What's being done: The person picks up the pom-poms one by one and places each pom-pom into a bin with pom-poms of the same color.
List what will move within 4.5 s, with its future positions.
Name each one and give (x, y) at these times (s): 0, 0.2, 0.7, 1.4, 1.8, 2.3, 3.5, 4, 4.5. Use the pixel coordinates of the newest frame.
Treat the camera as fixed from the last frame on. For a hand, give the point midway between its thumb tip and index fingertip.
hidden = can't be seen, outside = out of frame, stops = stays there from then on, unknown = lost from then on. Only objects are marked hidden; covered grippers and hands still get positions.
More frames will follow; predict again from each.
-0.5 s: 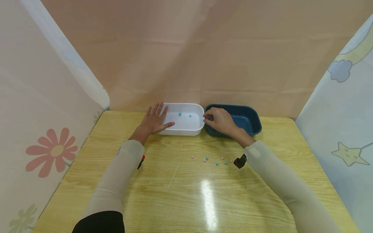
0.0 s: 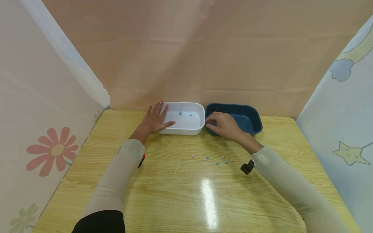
right hand: (209, 124) (210, 128) (212, 137) (213, 149) (213, 156) (211, 159) (211, 160) (211, 160) (211, 157)

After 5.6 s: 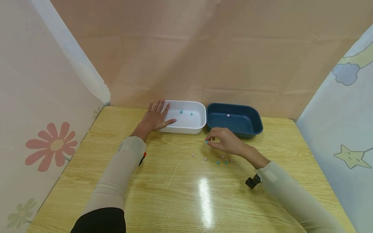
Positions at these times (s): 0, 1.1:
small blue pom-pom: (206, 142) (202, 128)
right hand: (210, 144) (205, 130)

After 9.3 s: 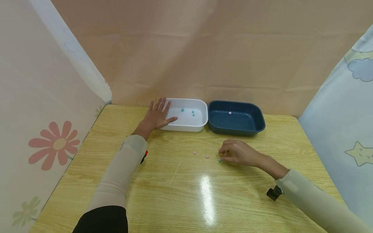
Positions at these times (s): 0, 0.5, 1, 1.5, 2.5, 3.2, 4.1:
small blue pom-pom: (220, 160) (220, 160) (219, 160) (219, 161) (218, 156) (215, 148) (210, 136)
right hand: (224, 159) (223, 162) (223, 163) (223, 163) (222, 158) (218, 150) (213, 138)

